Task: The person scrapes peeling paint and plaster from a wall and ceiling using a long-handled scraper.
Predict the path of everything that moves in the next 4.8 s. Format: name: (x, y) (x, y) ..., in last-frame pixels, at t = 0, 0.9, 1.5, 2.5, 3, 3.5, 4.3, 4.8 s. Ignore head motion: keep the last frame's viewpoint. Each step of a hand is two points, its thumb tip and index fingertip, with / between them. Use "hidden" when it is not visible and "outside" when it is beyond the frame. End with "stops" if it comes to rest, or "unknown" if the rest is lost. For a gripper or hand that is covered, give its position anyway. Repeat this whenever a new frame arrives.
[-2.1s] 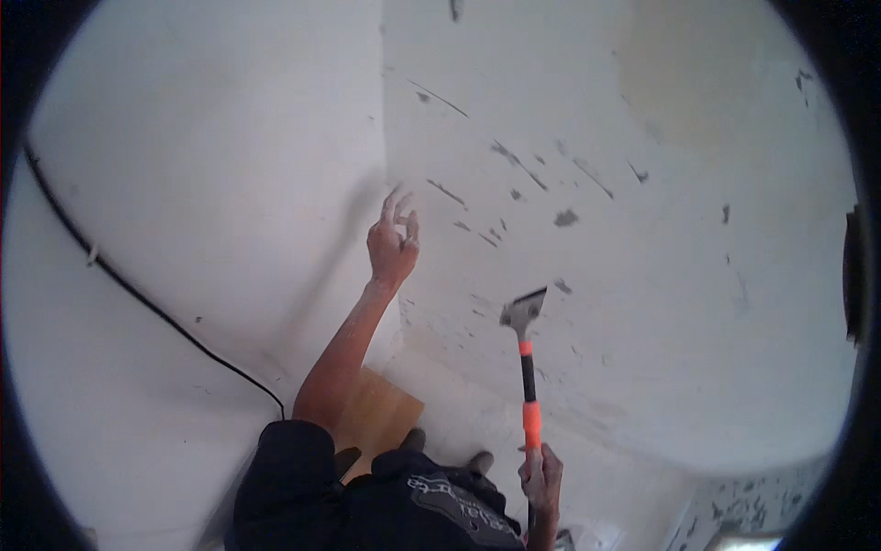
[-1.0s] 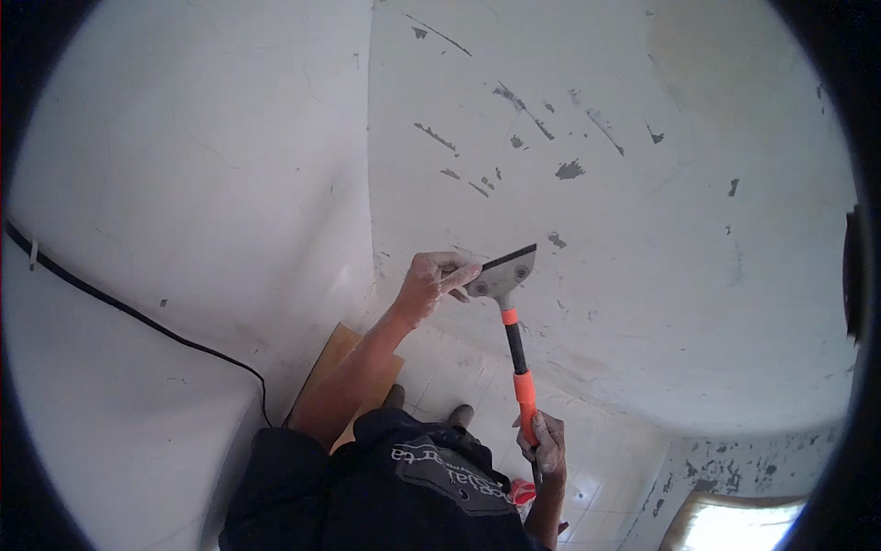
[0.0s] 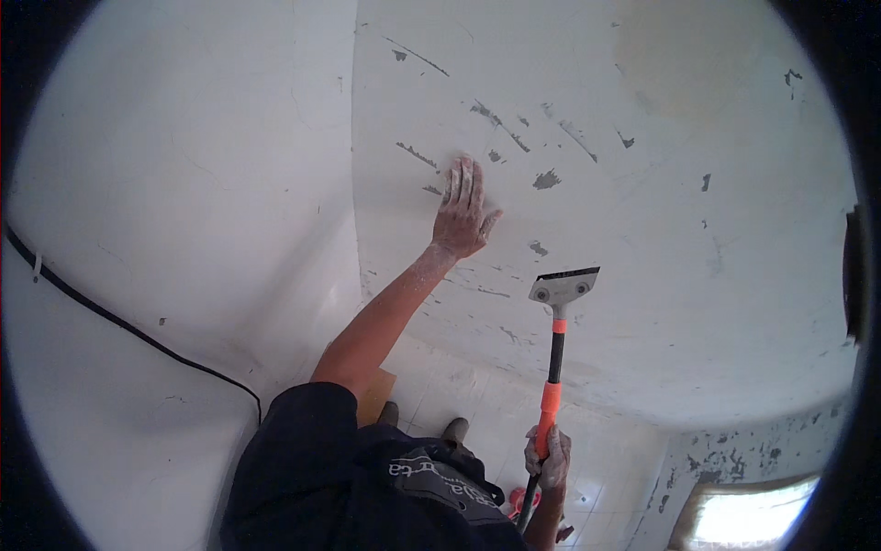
orange and black long-handled scraper: (551, 395) (564, 416) (555, 414) (558, 393) (568, 359) (573, 348) (556, 333) (571, 350)
left hand: (499, 211)/(472, 165) (518, 268)/(524, 231) (500, 259)/(487, 219) (524, 372)/(525, 341) (563, 349)/(578, 358) (570, 338)/(581, 347) (560, 332)/(564, 335) (571, 347)/(564, 335)
right hand: (558, 426)/(531, 437) (566, 446)/(538, 453) (559, 443)/(533, 451) (559, 425)/(548, 435) (579, 388)/(572, 384) (584, 376)/(582, 359) (574, 371)/(574, 355) (580, 377)/(580, 359)

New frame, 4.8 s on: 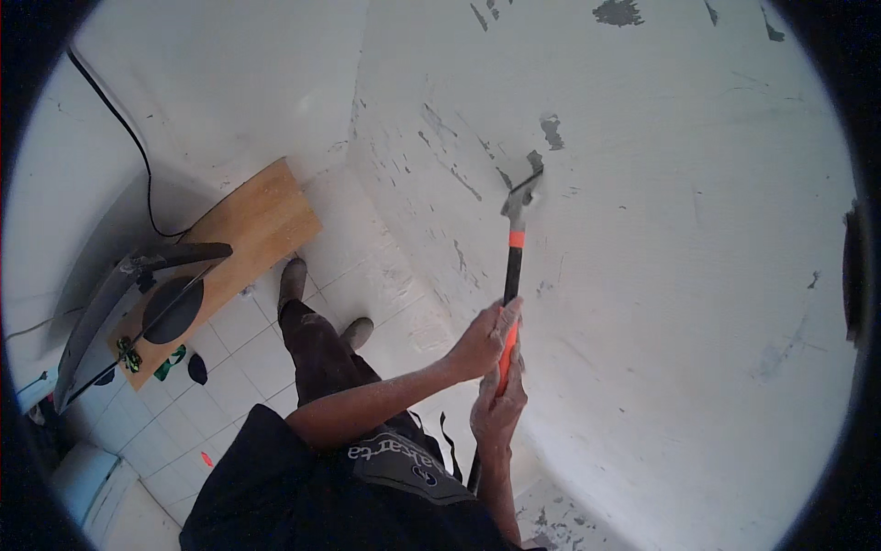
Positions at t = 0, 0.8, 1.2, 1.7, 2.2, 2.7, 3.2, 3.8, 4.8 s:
orange and black long-handled scraper: (511, 320) (521, 317) (517, 318) (523, 326) (520, 295) (517, 290) (504, 271) (553, 362) (551, 367)
left hand: (514, 316)/(515, 297) (526, 320)/(526, 311) (524, 308)/(522, 322) (530, 313)/(533, 333) (526, 284)/(527, 292) (525, 279)/(522, 286) (506, 284)/(509, 257) (511, 264)/(508, 233) (527, 252)/(517, 206)
right hand: (496, 360)/(513, 339) (503, 364)/(521, 341) (500, 369)/(522, 346) (508, 382)/(521, 352) (510, 359)/(523, 331) (508, 350)/(523, 324) (504, 338)/(521, 306) (532, 402)/(531, 379) (532, 409)/(528, 391)

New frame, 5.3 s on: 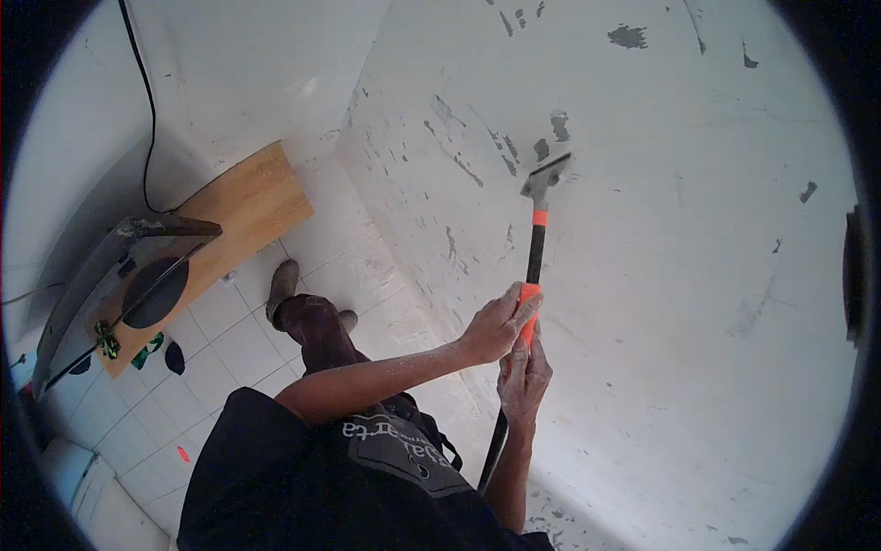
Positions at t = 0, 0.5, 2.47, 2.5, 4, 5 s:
orange and black long-handled scraper: (530, 298) (530, 299) (548, 356) (545, 360) (509, 390) (500, 364)
left hand: (536, 300)/(529, 304) (522, 325)/(530, 297) (504, 194)/(510, 209) (506, 182)/(510, 200) (556, 231)/(545, 164) (509, 207)/(517, 168)
right hand: (521, 342)/(525, 322) (518, 346)/(527, 324) (537, 380)/(524, 367) (533, 388)/(522, 375) (491, 422)/(483, 407) (482, 400)/(473, 387)

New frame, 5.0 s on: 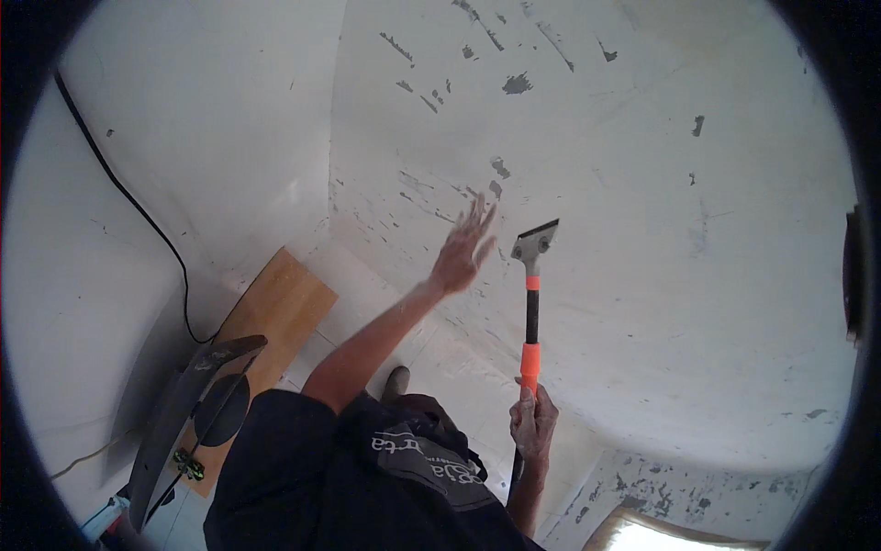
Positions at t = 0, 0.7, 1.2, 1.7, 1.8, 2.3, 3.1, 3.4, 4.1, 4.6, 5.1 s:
orange and black long-handled scraper: (530, 357) (544, 293) (495, 257) (462, 236) (437, 218) (437, 227) (387, 192) (391, 189) (434, 218) (441, 235) (404, 200)
left hand: (490, 240)/(484, 206) (546, 288)/(552, 301) (501, 270)/(497, 252) (460, 225)/(461, 231) (443, 220)/(445, 223) (444, 235)/(433, 228) (404, 209)/(396, 197) (397, 192)/(402, 195) (450, 206)/(451, 223) (453, 217)/(450, 235) (425, 203)/(422, 221)
right hand: (526, 388)/(517, 382) (554, 325)/(537, 320) (514, 296)/(506, 278) (474, 265)/(469, 250) (461, 256)/(456, 240) (433, 238)/(431, 228) (403, 223)/(399, 210) (403, 214)/(403, 200) (442, 270)/(442, 247) (442, 271)/(440, 254) (417, 225)/(411, 229)

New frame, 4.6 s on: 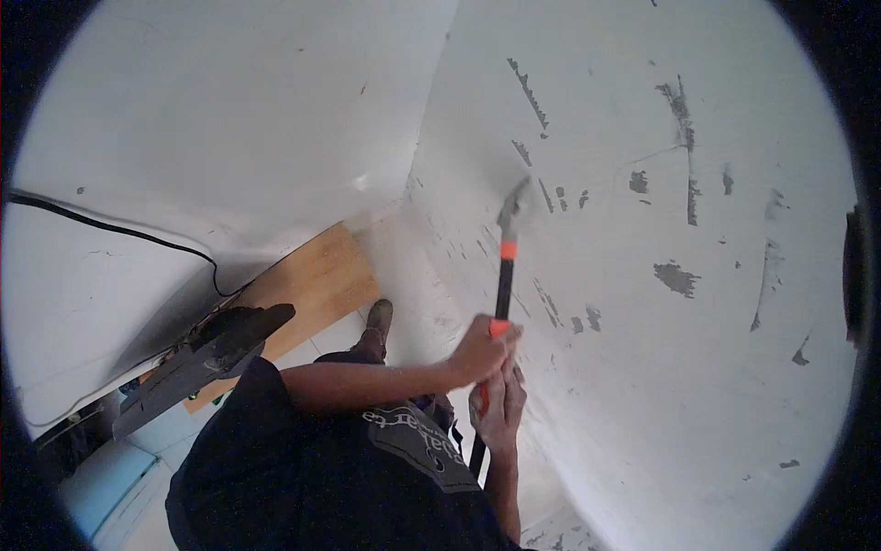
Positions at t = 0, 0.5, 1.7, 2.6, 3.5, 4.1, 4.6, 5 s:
orange and black long-handled scraper: (498, 332) (474, 276) (516, 358) (468, 197) (556, 446) (550, 388) (543, 383) (546, 380)
left hand: (520, 318)/(507, 336) (497, 280)/(485, 302) (540, 357)/(514, 377) (492, 195)/(485, 219) (657, 263)/(691, 193) (559, 424)/(559, 413) (570, 423)/(580, 381) (572, 414)/(580, 353)
right hand: (480, 371)/(487, 353) (473, 325)/(467, 320) (491, 395)/(497, 380) (474, 260)/(463, 253) (527, 459)/(533, 438) (540, 427)/(511, 412) (542, 426)/(501, 421) (541, 428)/(501, 423)

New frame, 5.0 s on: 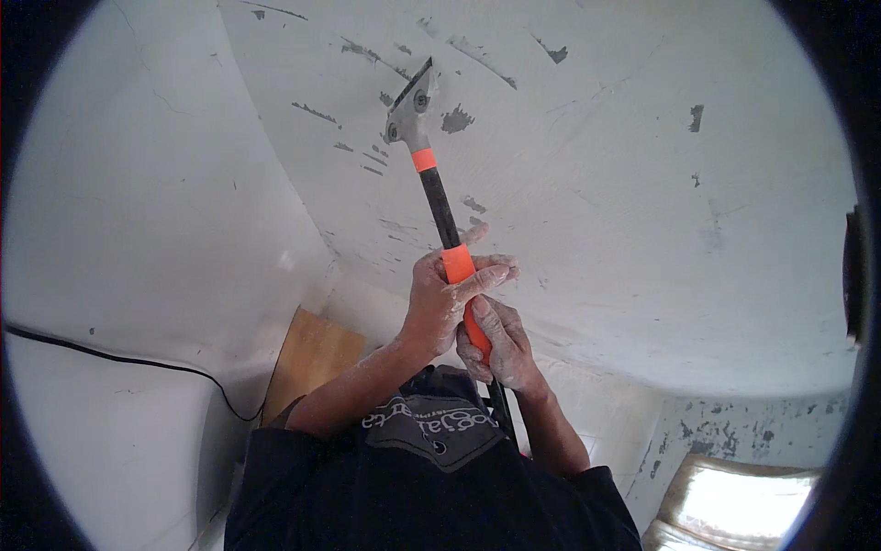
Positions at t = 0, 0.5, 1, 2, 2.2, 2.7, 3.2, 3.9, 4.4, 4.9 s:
orange and black long-handled scraper: (460, 264) (476, 273) (478, 265) (420, 203) (371, 139) (379, 169) (515, 382) (552, 436) (555, 432) (549, 429)
left hand: (498, 271)/(481, 234) (506, 271)/(500, 284) (501, 244)/(494, 281) (437, 179)/(438, 198) (397, 131)/(402, 149) (402, 163)/(408, 183) (421, 132)/(364, 94) (582, 161)/(558, 106) (585, 223)/(604, 170) (561, 205)/(574, 143)
right hand: (484, 299)/(460, 323) (495, 306)/(475, 323) (497, 293)/(485, 319) (429, 252)/(428, 247) (411, 249)/(402, 212) (414, 203)/(409, 227) (519, 403)/(519, 411) (548, 452)/(538, 460) (552, 449)/(541, 457) (543, 446)/(538, 449)

